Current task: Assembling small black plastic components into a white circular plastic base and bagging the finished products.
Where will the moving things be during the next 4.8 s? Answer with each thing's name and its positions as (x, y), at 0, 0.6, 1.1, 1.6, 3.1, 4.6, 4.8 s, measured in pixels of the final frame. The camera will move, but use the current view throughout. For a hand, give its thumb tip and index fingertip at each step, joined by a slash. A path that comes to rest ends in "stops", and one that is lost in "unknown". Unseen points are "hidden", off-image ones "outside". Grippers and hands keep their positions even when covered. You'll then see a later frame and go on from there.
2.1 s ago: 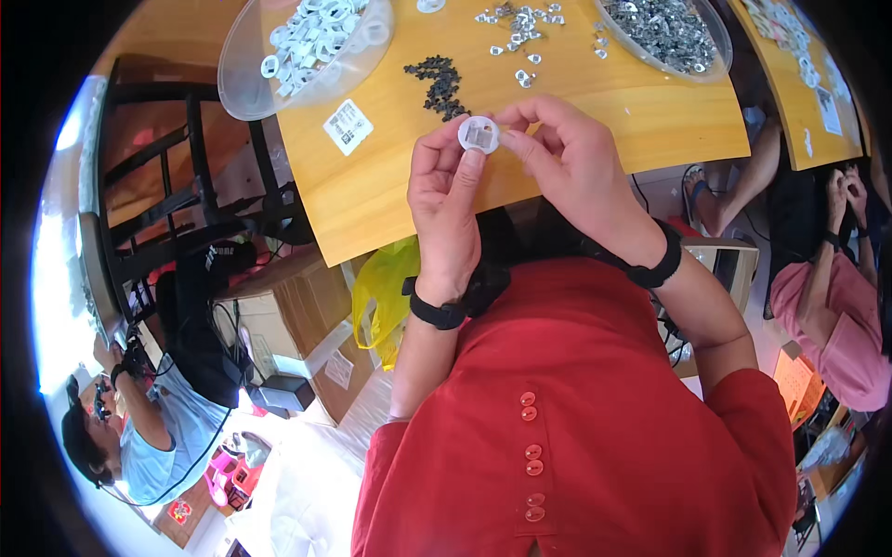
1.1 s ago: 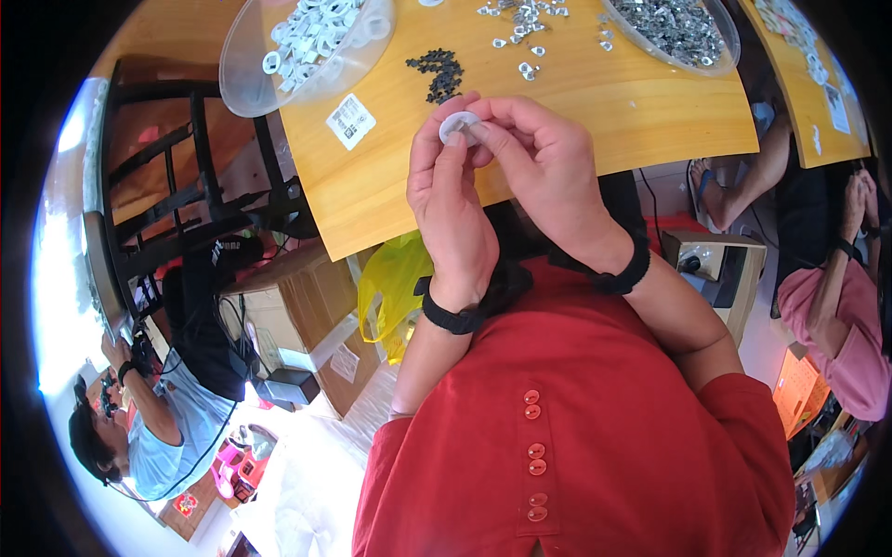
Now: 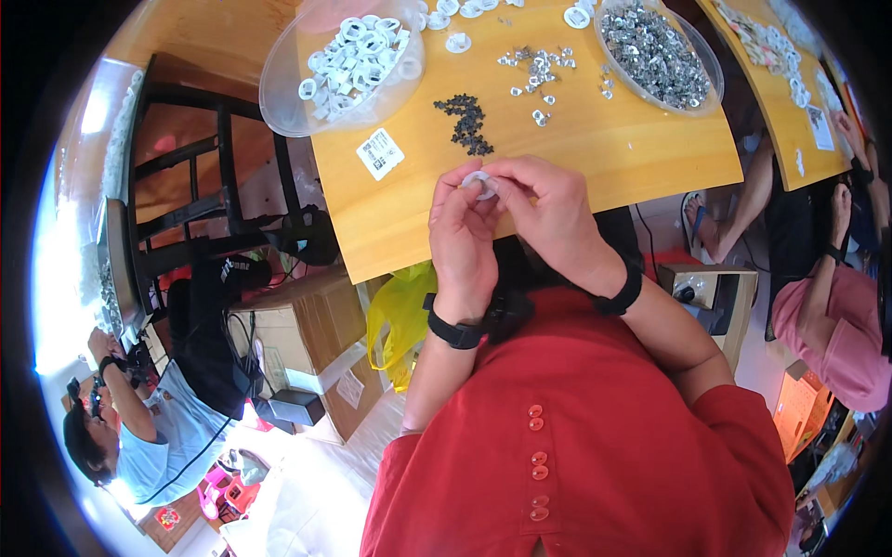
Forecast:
white circular plastic base: (479, 185) (463, 189) (453, 195) (453, 185) (458, 192) (487, 171) (482, 169)
small black plastic component: hidden hidden hidden (465, 155) (486, 161) (486, 174) hidden
left hand: (463, 187)/(468, 165) (445, 189)/(456, 165) (433, 180)/(453, 175) (454, 160)/(470, 160) (479, 163)/(481, 168) (468, 166)/(484, 157) (472, 176)/(476, 163)
right hand: (500, 180)/(493, 169) (444, 91)/(456, 90) (442, 96)/(457, 94) (486, 157)/(479, 145) (501, 164)/(504, 160) (502, 174)/(512, 174) (498, 177)/(505, 173)

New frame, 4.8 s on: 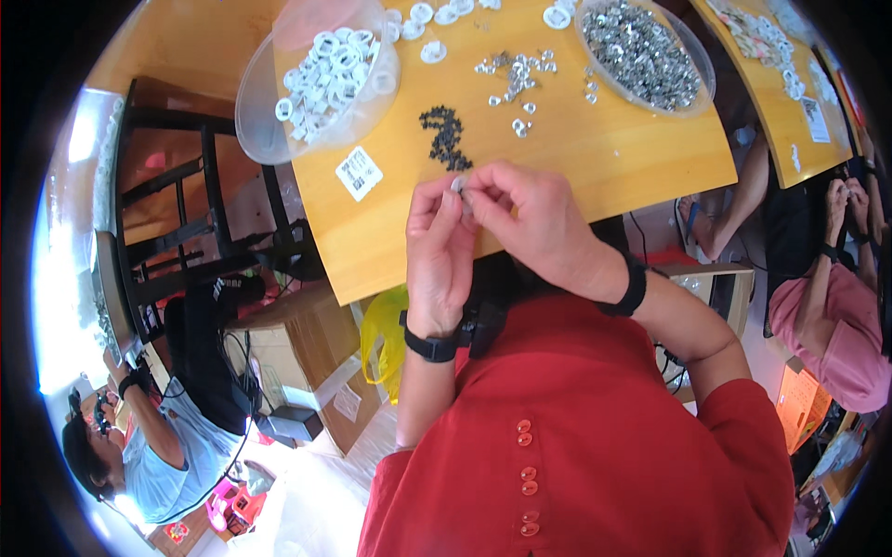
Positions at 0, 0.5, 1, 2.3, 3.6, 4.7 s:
right hand: (476, 196)/(483, 192) (469, 206)/(476, 196) (472, 197)/(478, 190) (473, 191)/(484, 188) (470, 194)/(474, 191) (436, 51)/(427, 40)

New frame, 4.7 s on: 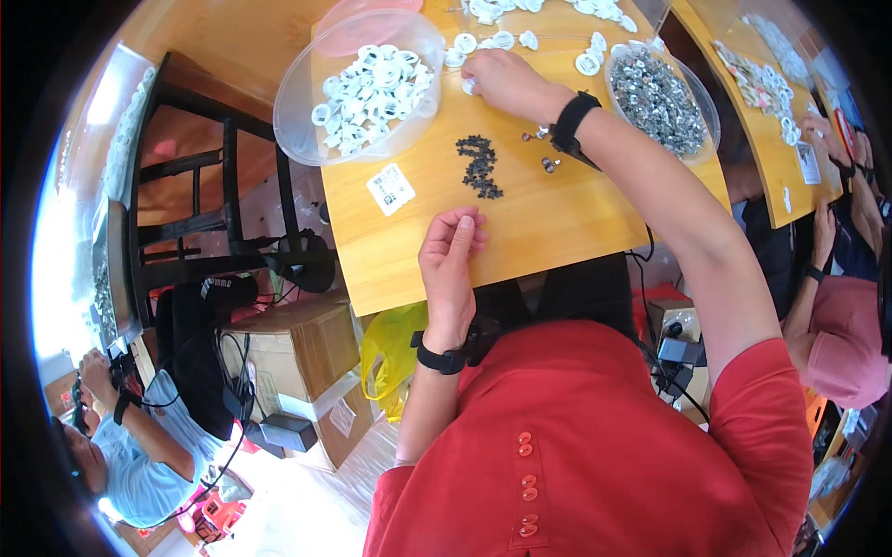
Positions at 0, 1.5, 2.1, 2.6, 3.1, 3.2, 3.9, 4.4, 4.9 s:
white circular plastic base: (470, 86) (502, 228) (527, 221) (532, 218) (504, 208) (495, 216) hidden hidden (537, 289)
small silver metal clip: hidden (546, 164) (457, 211) stops
small silver metal clip: hidden hidden (545, 174) (538, 188) (532, 192) (523, 197) hidden hidden hidden
left hand: (466, 219)/(472, 210) (483, 217)/(498, 203) (520, 195)/(537, 194) (527, 193)/(535, 193) (523, 197)/(524, 197) (512, 204)/(511, 202) (565, 220)/(559, 215) (553, 262)/(556, 255) (526, 276)/(516, 245)
right hand: (473, 81)/(465, 69) (559, 166)/(561, 160) (550, 176)/(545, 180) (550, 184)/(543, 192) (552, 196)/(554, 185) (547, 199)/(545, 190) (587, 195)/(576, 183) (630, 183)/(622, 169) (573, 302)/(545, 262)

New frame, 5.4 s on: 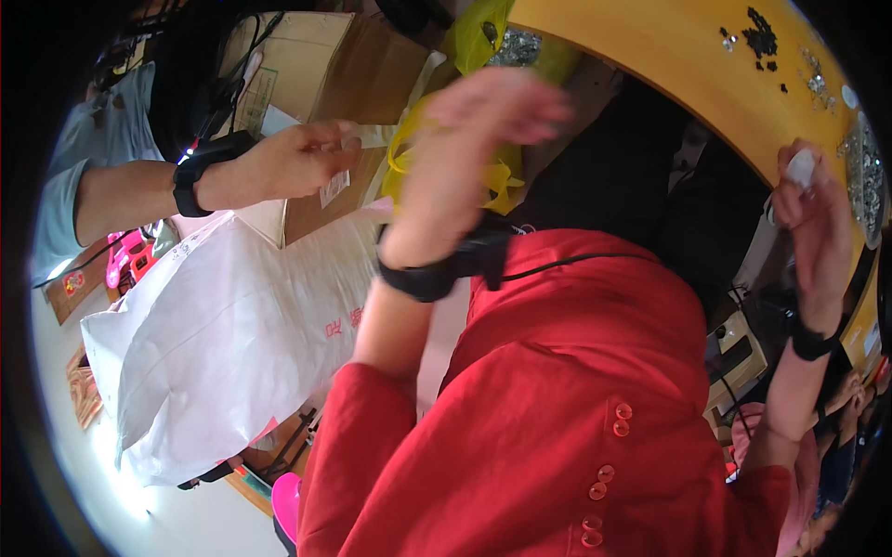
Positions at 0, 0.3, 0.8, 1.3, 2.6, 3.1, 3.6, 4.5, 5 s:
white circular plastic base: (800, 168) (803, 124) (790, 194) (782, 194) (844, 218) (814, 131) (779, 74) (664, 14) (661, 15)
left hand: (524, 86)/(546, 91) (435, 170)/(427, 169) (430, 169)/(436, 177) (318, 239)/(335, 252) unknown
right hand: (823, 167)/(784, 135) (821, 122)/(780, 100) (806, 192)/(773, 172) (800, 190)/(766, 172) (855, 216)/(842, 201) (815, 146)/(813, 123) (788, 100)/(799, 84) (753, 73)/(753, 71) (710, 54)/(719, 53)

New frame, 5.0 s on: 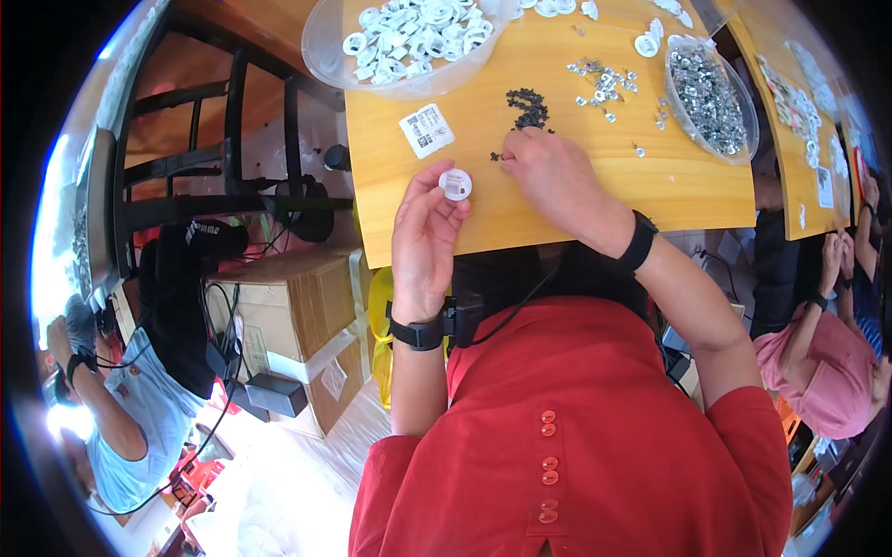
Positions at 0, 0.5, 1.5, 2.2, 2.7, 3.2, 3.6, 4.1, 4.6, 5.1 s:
white circular plastic base: (454, 184) (457, 185) (470, 172) (473, 175) (470, 184) (488, 191) (520, 167) (493, 170) (542, 180) (588, 186)
small silver metal clip: (640, 152) (640, 152) (640, 152) (640, 152) (640, 152) (640, 152) (640, 152) (640, 152) (632, 149) (607, 163)
small black plastic component: (495, 156) (495, 156) (495, 160) (493, 160) (513, 163) (531, 180) (546, 174) hidden hidden hidden
left hand: (433, 187)/(445, 164) (436, 185)/(449, 162) (488, 163)/(483, 160) (489, 164)/(478, 162) (501, 171)/(503, 163) (520, 185)/(524, 185) (500, 161)/(524, 140) (479, 167)/(487, 145) (534, 160)/(547, 154) (600, 168)/(602, 170)
right hand: (511, 166)/(518, 157) (517, 160)/(522, 150) (509, 160)/(510, 154) (517, 161)/(519, 159) (530, 169)/(530, 162) (562, 192)/(551, 182) (561, 179)/(564, 174) (563, 158)/(568, 157) (634, 152)/(637, 148) (619, 163)/(609, 164)

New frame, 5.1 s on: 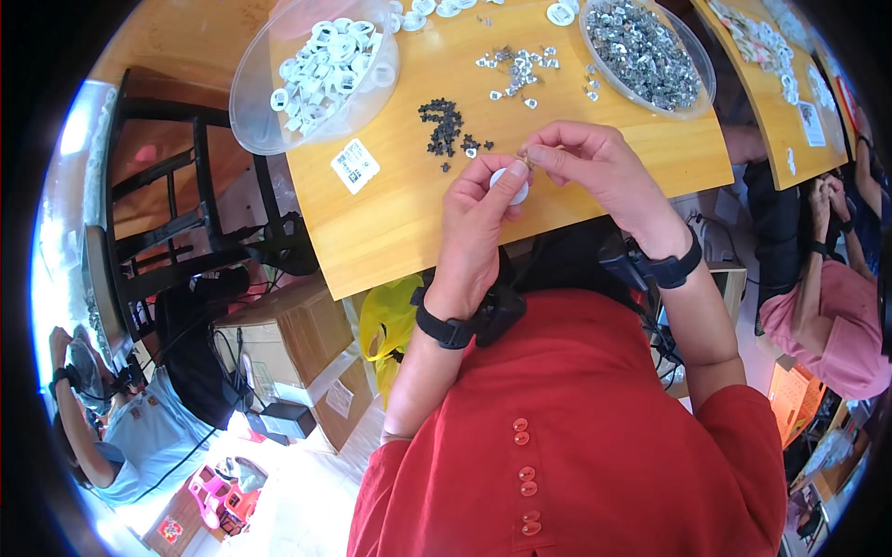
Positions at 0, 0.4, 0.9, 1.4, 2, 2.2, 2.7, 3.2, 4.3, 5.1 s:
white circular plastic base: (509, 185) (498, 187) (489, 175) (485, 170) (481, 164) (479, 157) (482, 170) (475, 161) (478, 164) (464, 177)
small silver metal clip: (524, 156) (514, 161) (515, 158) (499, 168) (490, 146) (490, 143) (473, 155) (478, 154) (478, 164) hidden
left hand: (516, 164)/(523, 164) (506, 167)/(510, 168) (477, 172)/(494, 151) (472, 170)/(476, 157) (463, 171)/(462, 165) (464, 174)/(462, 168) (469, 179)/(468, 152) (460, 176)/(456, 154) (460, 177)/(462, 154) (457, 179)/(461, 167)
right hand: (535, 153)/(530, 155) (529, 169)/(532, 170) (536, 168)/(543, 161) (512, 175)/(518, 180) (505, 156)/(507, 158) (504, 151)/(507, 150) (496, 161)/(501, 156) (501, 159)/(503, 153) (492, 163)/(493, 152) (481, 176)/(477, 171)

